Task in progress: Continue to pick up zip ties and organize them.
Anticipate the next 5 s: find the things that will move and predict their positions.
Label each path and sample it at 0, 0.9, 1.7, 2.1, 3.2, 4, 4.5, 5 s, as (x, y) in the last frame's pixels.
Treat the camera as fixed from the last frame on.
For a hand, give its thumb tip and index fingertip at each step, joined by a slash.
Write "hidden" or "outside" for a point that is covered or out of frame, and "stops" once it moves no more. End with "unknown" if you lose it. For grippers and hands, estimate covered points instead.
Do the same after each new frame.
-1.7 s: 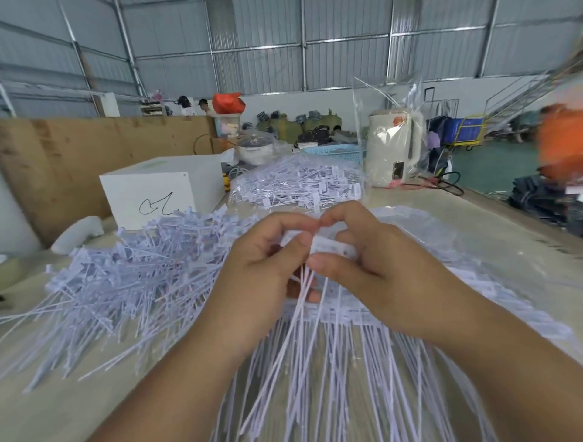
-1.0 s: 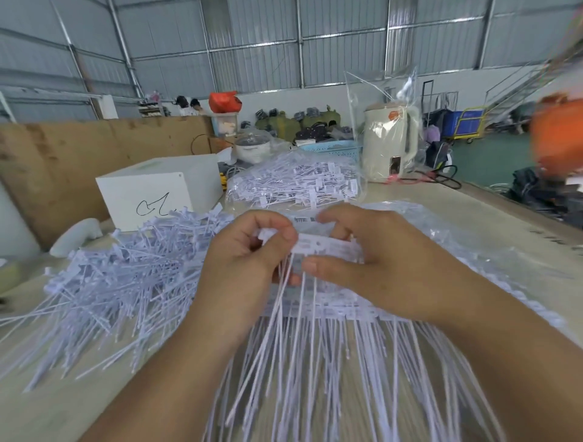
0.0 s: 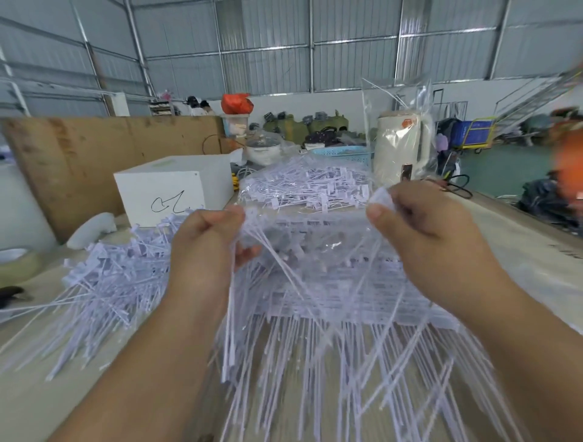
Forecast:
bunch of white zip ties: (248, 239) (329, 257) (318, 250) (310, 254) (253, 230) (255, 237) (266, 242) (293, 249)
left hand: (241, 205)/(237, 221) (328, 232)/(318, 213) (346, 245)/(330, 220) (322, 232)/(307, 213) (231, 194)/(231, 197) (236, 197)/(210, 187) (260, 202)/(241, 186) (300, 217)/(279, 196)
right hand: (369, 200)/(389, 229) (327, 250)/(364, 272) (330, 255)/(339, 268) (325, 255)/(329, 268) (381, 248)/(351, 246) (385, 270)/(380, 278) (382, 268)/(362, 269) (343, 235)/(326, 254)

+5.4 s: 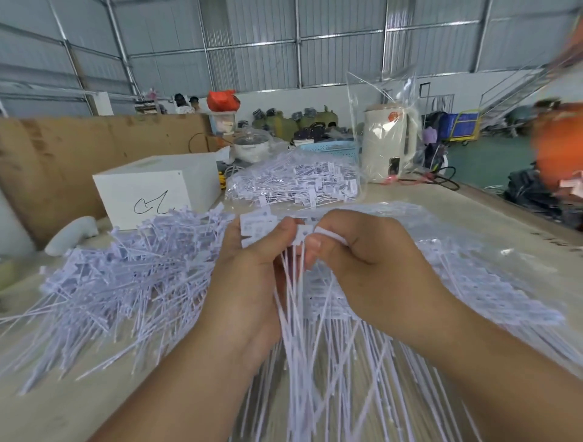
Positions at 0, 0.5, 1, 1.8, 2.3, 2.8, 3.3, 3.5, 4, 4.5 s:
bunch of white zip ties: (291, 253) (303, 260) (288, 258) (291, 247) (260, 250) (285, 246) (289, 247) (286, 246) (290, 248) (348, 236)
left hand: (300, 222)/(286, 204) (326, 234)/(306, 209) (305, 236)/(287, 205) (324, 257)/(298, 214) (278, 222)/(263, 200) (320, 247)/(300, 218) (312, 233)/(309, 220) (339, 240)/(315, 227) (313, 223)/(336, 224) (373, 314)/(379, 268)
right hand: (306, 233)/(310, 264) (305, 257)/(305, 187) (307, 257)/(337, 284) (293, 284)/(297, 253) (349, 194)/(355, 232) (286, 268)/(284, 257) (289, 259)/(300, 277) (295, 269)/(273, 258) (293, 283)/(274, 268) (333, 226)/(349, 225)

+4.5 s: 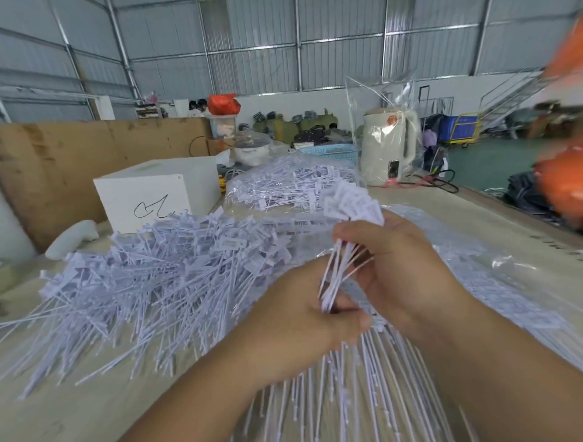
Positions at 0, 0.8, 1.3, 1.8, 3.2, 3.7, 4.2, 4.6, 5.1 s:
bunch of white zip ties: (344, 242) (225, 240) hidden hidden hidden hidden hidden hidden hidden
bunch of white zip ties: hidden hidden (300, 316) (307, 307) (318, 258) (321, 278) (310, 273) (320, 278) (326, 276)
left hand: (370, 319)/(376, 273) (222, 232)/(209, 250) (257, 256)/(226, 240) (290, 272)/(297, 264) (303, 250)/(300, 251) (323, 283)/(302, 275) (306, 277)/(310, 271) (321, 273)/(316, 276) (325, 263)/(320, 285)
right hand: (330, 231)/(346, 230) (326, 302)/(328, 309) (329, 293)/(317, 269) (319, 302)/(319, 294) (331, 237)/(362, 253) (335, 287)/(341, 290) (311, 264)/(344, 288) (314, 286)/(328, 297) (318, 277)/(327, 291)

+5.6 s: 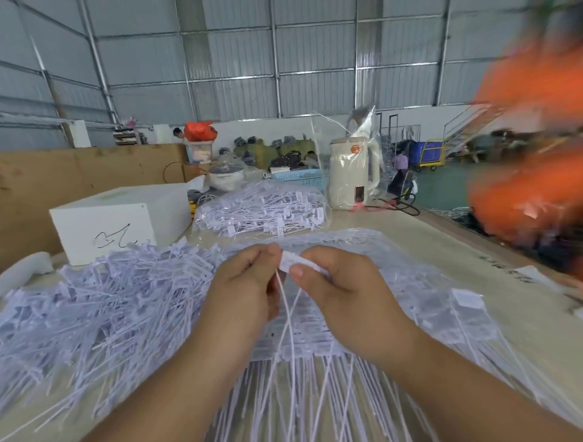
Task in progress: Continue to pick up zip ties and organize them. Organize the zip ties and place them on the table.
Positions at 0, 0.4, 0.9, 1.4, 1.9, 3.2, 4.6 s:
bunch of white zip ties: (291, 273) (304, 266) (299, 306) (302, 312) (297, 312) (302, 308) (264, 296)
left hand: (275, 246)/(289, 272) (230, 258)/(242, 268) (285, 281)/(298, 302) (293, 283)/(308, 306) (297, 296)/(302, 305) (283, 276)/(313, 288) (239, 256)/(241, 265)
right hand: (290, 267)/(296, 289) (308, 263)/(318, 290) (298, 301)/(292, 270) (290, 320)/(283, 275) (301, 315)/(322, 327) (289, 311)/(285, 250) (314, 245)/(323, 283)

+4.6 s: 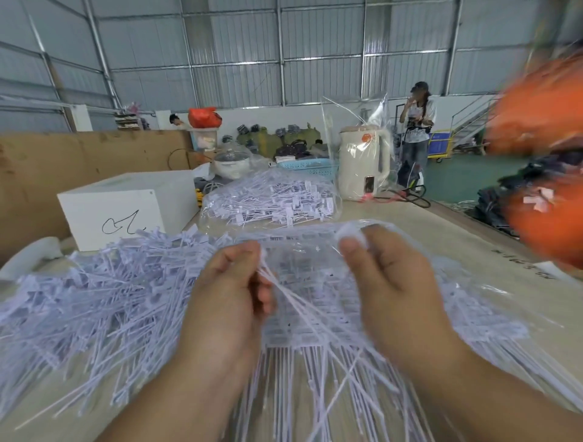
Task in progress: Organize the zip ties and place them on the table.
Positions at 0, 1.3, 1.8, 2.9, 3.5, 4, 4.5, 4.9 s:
bunch of white zip ties: (287, 287) (313, 290) (301, 277) (305, 283) (312, 302) (302, 298) (292, 279) (318, 302)
left hand: (260, 245)/(263, 254) (302, 265)/(311, 274) (288, 249)/(302, 259) (296, 259)/(298, 256) (320, 277)/(316, 274) (312, 284)/(308, 272) (288, 263)/(288, 258) (327, 288)/(331, 280)
right hand: (342, 235)/(350, 275) (320, 288)/(319, 293) (361, 231)/(384, 261) (308, 287)/(319, 300) (308, 321)/(302, 256) (313, 307)/(323, 312) (355, 237)/(372, 267) (300, 339)/(309, 230)

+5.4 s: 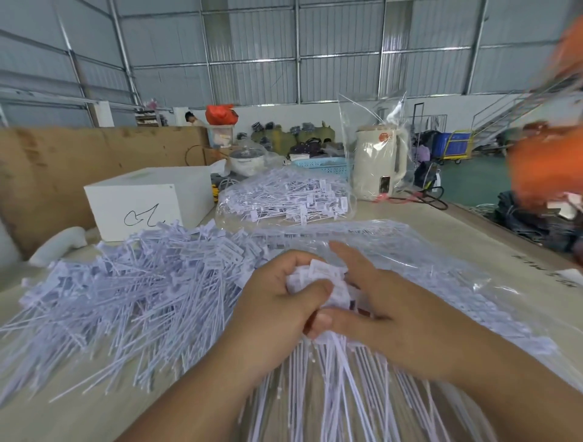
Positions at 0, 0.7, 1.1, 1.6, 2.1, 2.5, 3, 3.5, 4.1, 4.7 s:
bunch of white zip ties: (326, 293) (321, 278) (314, 282) (325, 281) (316, 273) (308, 263) (314, 275) (311, 277) (318, 286) (328, 278)
left hand: (328, 282)/(335, 273) (321, 256)/(314, 251) (310, 260)/(305, 253) (354, 280)/(337, 260) (316, 256)/(311, 239) (308, 246)/(299, 231) (329, 255)/(324, 238) (320, 257)/(308, 235) (346, 270)/(326, 252) (364, 307)/(313, 217)
right hand: (317, 317)/(317, 242) (336, 264)/(368, 294) (336, 282)/(334, 275) (320, 299)/(316, 243) (333, 270)/(357, 306) (331, 259)/(359, 298) (315, 293)/(311, 244) (336, 278)/(364, 314) (324, 280)/(310, 275) (322, 275)/(330, 262)

